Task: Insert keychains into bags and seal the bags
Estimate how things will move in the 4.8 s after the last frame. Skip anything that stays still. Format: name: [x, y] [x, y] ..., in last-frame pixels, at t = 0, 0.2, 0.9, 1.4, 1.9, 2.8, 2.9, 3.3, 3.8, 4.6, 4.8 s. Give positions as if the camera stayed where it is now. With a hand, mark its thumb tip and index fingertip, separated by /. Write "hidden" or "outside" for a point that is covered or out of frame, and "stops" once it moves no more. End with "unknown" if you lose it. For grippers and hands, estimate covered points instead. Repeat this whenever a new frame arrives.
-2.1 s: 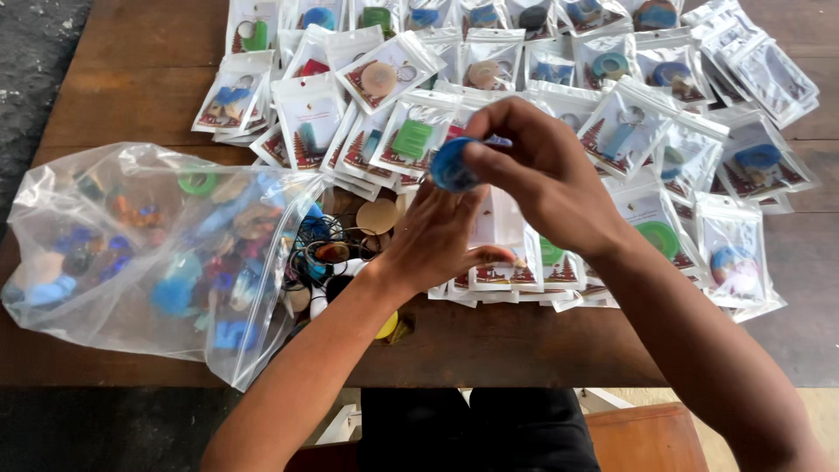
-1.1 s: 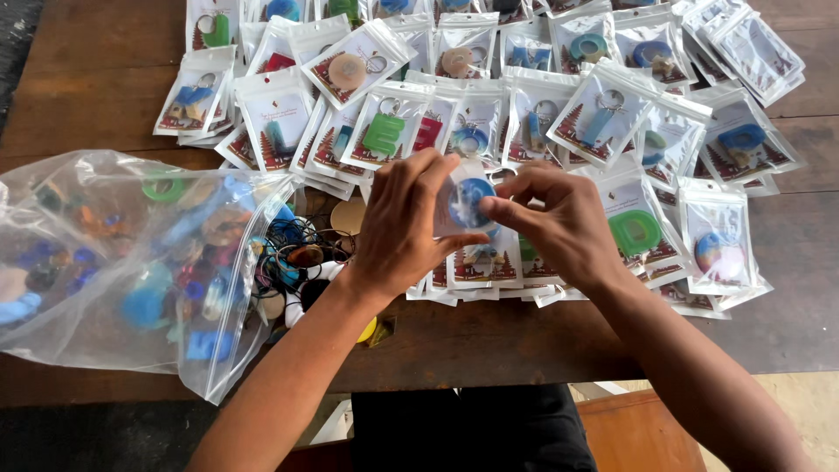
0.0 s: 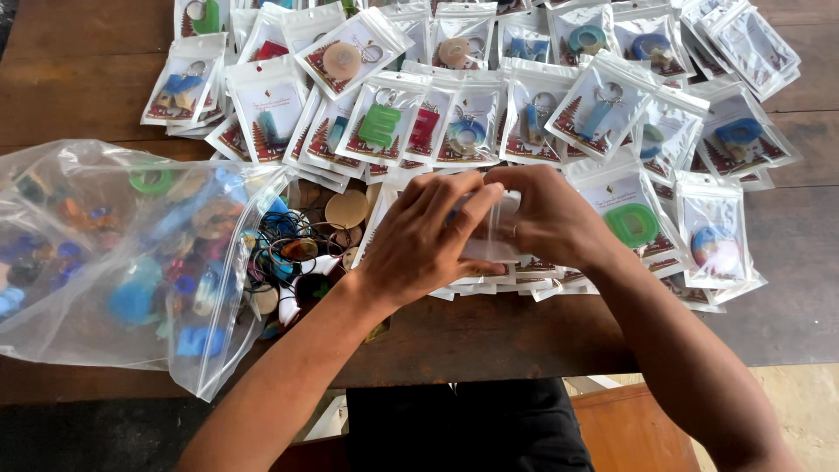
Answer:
round blue resin keychain: [456, 218] [460, 224] [453, 227] [451, 230] [460, 182] [463, 186] [462, 187] [443, 170] [458, 271] [459, 245] [610, 162]
small white zip pouch with printed card: [490, 228] [481, 216] [475, 213] [479, 216] [482, 177] [492, 184] [493, 185] [471, 163] [462, 242] [451, 216] [607, 126]
left hand: [511, 270]/[505, 186] [506, 261]/[485, 168] [507, 259]/[478, 164] [511, 283]/[484, 161] [438, 204]/[439, 163] [440, 198]/[447, 157] [445, 202]/[453, 164] [430, 177]/[429, 156] [454, 214]/[456, 226] [410, 170]/[415, 197] [397, 162]/[432, 183]
right hand: [472, 227]/[467, 211] [489, 204]/[482, 203] [489, 230]/[490, 201] [487, 224]/[479, 212] [510, 177]/[495, 184] [515, 192]/[491, 194] [502, 186]/[492, 193] [529, 152]/[504, 169] [473, 211]/[478, 221] [471, 219]/[474, 223] [655, 118]/[641, 140]

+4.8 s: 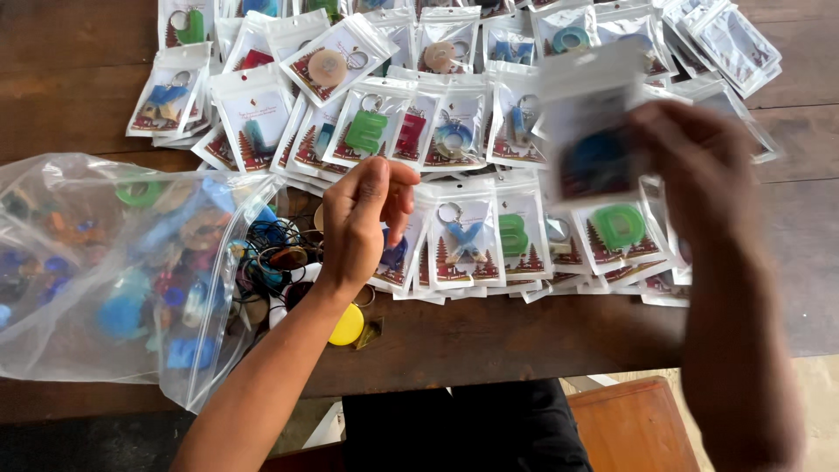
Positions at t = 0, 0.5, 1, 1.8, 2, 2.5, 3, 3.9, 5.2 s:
round blue resin keychain: [596, 160] [701, 173] stops
small white zip pouch with printed card: [593, 125] [694, 156] stops
stack of empty white pouches: [726, 43] [726, 43] [699, 7] [706, 26] [708, 17] [719, 22] [733, 17] outside [734, 204]
left hand: [382, 167]/[419, 187] [399, 169]/[425, 192] [395, 173]/[423, 196] [396, 178]/[425, 202] [396, 175]/[426, 199] [396, 172]/[427, 197] [401, 173]/[432, 199] [411, 173]/[440, 197] [467, 266]/[461, 167]
right hand: [639, 116]/[626, 138] [816, 54]/[791, 96] [668, 61]/outside [671, 68]/[714, 70] [663, 54]/[703, 68] [684, 55]/[710, 65] [706, 60]/outside [790, 195]/outside [568, 296]/[555, 186]

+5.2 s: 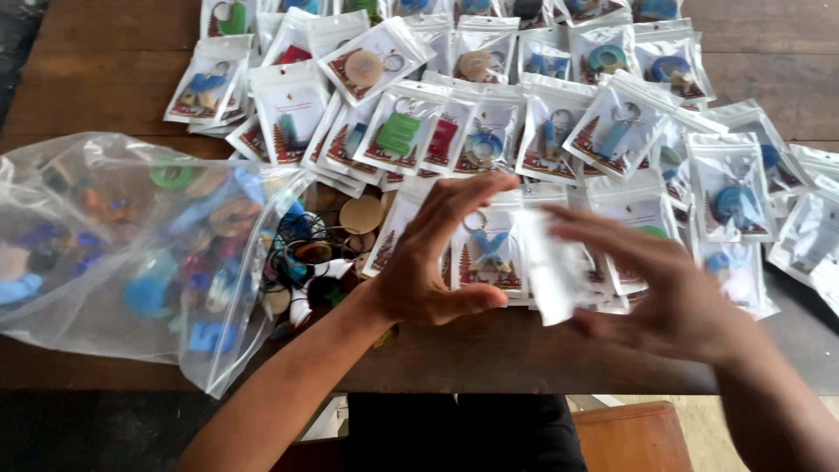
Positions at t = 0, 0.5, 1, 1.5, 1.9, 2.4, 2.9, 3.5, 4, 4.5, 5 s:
small white zip pouch with printed card: [553, 262] [521, 247] [534, 275] [502, 239] [498, 236] [485, 229] [383, 140] [394, 148] stops
left hand: [499, 287]/[500, 188] [489, 279]/[509, 237] [510, 352]/[517, 266] [509, 297]/[492, 230] [518, 300]/[491, 188] [507, 285]/[482, 182] [427, 168]/[354, 103] [434, 174]/[369, 109] [436, 180]/[375, 110] [439, 179]/[375, 108] [438, 174]/[367, 104]
right hand: [588, 320]/[584, 210] [531, 245]/[509, 224] [541, 274]/[518, 206] [539, 229]/[520, 195] [522, 229]/[537, 244] [522, 219]/[519, 229] [393, 308]/[377, 298] [363, 321]/[341, 296] [397, 278]/[390, 252] [371, 284]/[367, 254] [377, 254]/[374, 253]

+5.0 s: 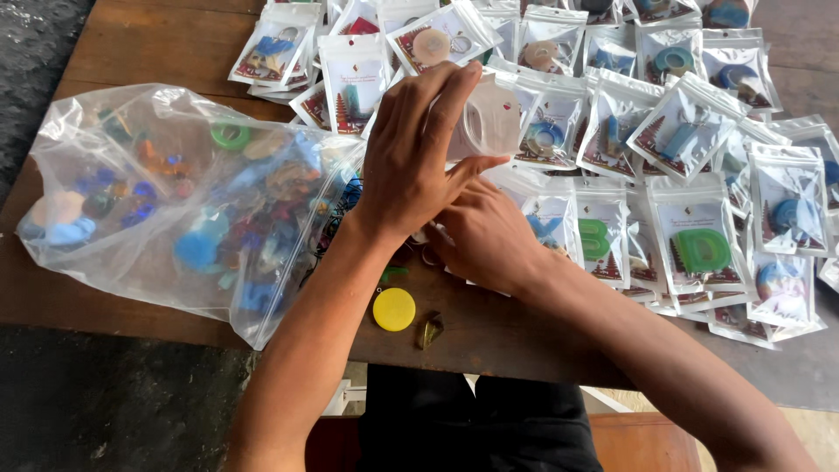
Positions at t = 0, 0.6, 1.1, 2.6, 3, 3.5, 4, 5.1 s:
small white zip pouch with printed card: [482, 122] [459, 107] [497, 125] [523, 162] [516, 159] [517, 166] [507, 160] [512, 157]
round wooden keychain: hidden hidden [558, 164] hidden hidden hidden hidden [425, 261]
large clear bag of keychains: [184, 207] [184, 207] [184, 207] [159, 200] [167, 192] [161, 200] [168, 193] [158, 194]
left hand: [515, 152]/[467, 70] [495, 139]/[432, 52] [523, 163]/[483, 74] [518, 193]/[522, 124] [513, 191]/[513, 118] [515, 197]/[515, 125] [510, 191]/[502, 115] [517, 188]/[499, 109]
right hand: [435, 229]/[430, 228] [455, 174]/[434, 174] [569, 175]/[559, 147] [325, 248]/[273, 217] [210, 244]/[237, 233] [206, 260]/[185, 219] [186, 261]/[180, 232] [55, 244]/[80, 212]

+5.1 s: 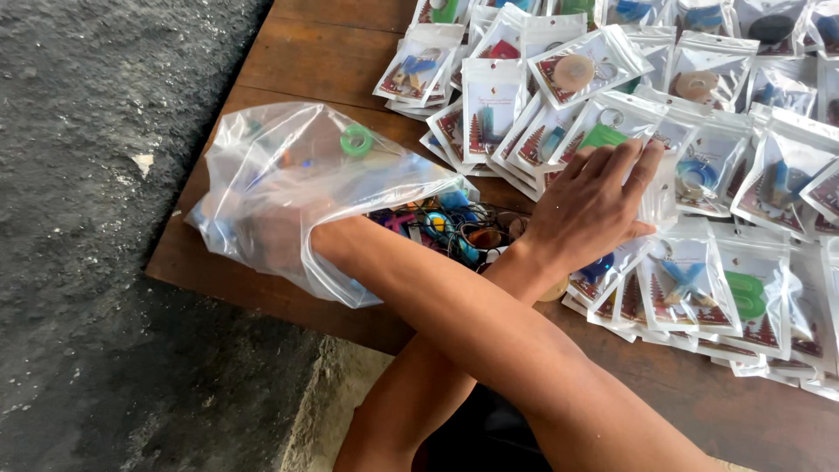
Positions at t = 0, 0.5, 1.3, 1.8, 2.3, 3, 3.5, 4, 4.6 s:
small white zip pouch with printed card: [659, 194] [659, 196] [652, 197] [652, 193] [652, 194] [651, 163] [691, 211] [690, 238] [745, 278]
large clear bag of keychains: [308, 194] [321, 198] [331, 214] [332, 213] [328, 212] [338, 212] stops
blue and white letter keychain: hidden hidden hidden hidden hidden [624, 238] [762, 223] [736, 237] [713, 285]
left hand: [656, 225]/[656, 144] [650, 225]/[659, 147] [648, 227]/[657, 152] [651, 228]/[655, 150] [652, 227]/[656, 150] [643, 187]/[654, 122] [696, 262]/[711, 159] [699, 296]/[725, 187] [726, 322]/[779, 238]
right hand: [234, 230]/[250, 204] [284, 202]/[285, 194] [362, 304]/[347, 266] [389, 241]/[375, 242] [394, 246]/[383, 224] [675, 225]/[628, 216] [772, 259]/[783, 222] [751, 278]/[766, 240] [736, 288]/[716, 245]

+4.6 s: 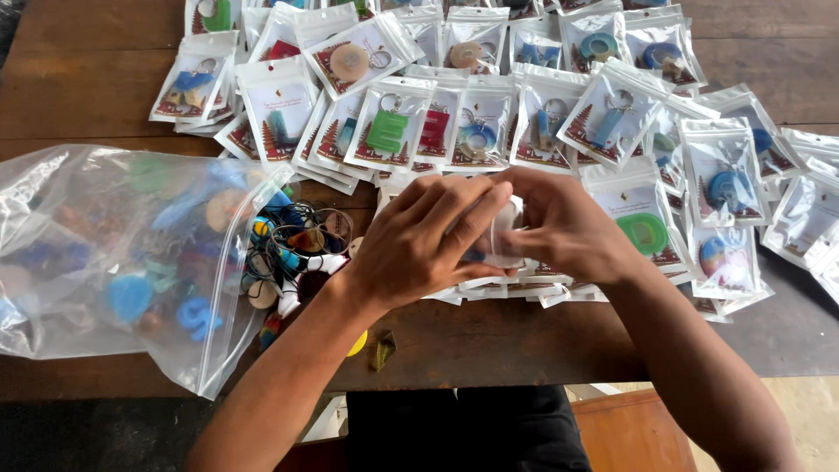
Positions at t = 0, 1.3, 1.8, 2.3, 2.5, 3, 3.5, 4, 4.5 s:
small white zip pouch with printed card: [498, 231] [491, 193] [473, 162] [474, 234] [476, 233] [463, 236] [607, 139] [574, 206] [759, 164]
blue and white letter keychain: [477, 244] [469, 196] [451, 168] [467, 255] [473, 257] [460, 255] [602, 162] [577, 221] [760, 182]
left hand: [510, 271]/[502, 190] [468, 218]/[466, 201] [441, 176]/[452, 177] [466, 201]/[465, 225] [458, 199]/[454, 228] [440, 193]/[449, 218] [428, 165]/[449, 178] [444, 179]/[458, 196] [480, 207]/[487, 223]
right hand: [484, 243]/[473, 206] [498, 206]/[497, 202] [559, 159]/[535, 149] [494, 202]/[492, 204] [480, 206]/[487, 222] [487, 202]/[500, 230] [664, 120]/[650, 122] [606, 184]/[622, 159] [821, 140]/[827, 134]

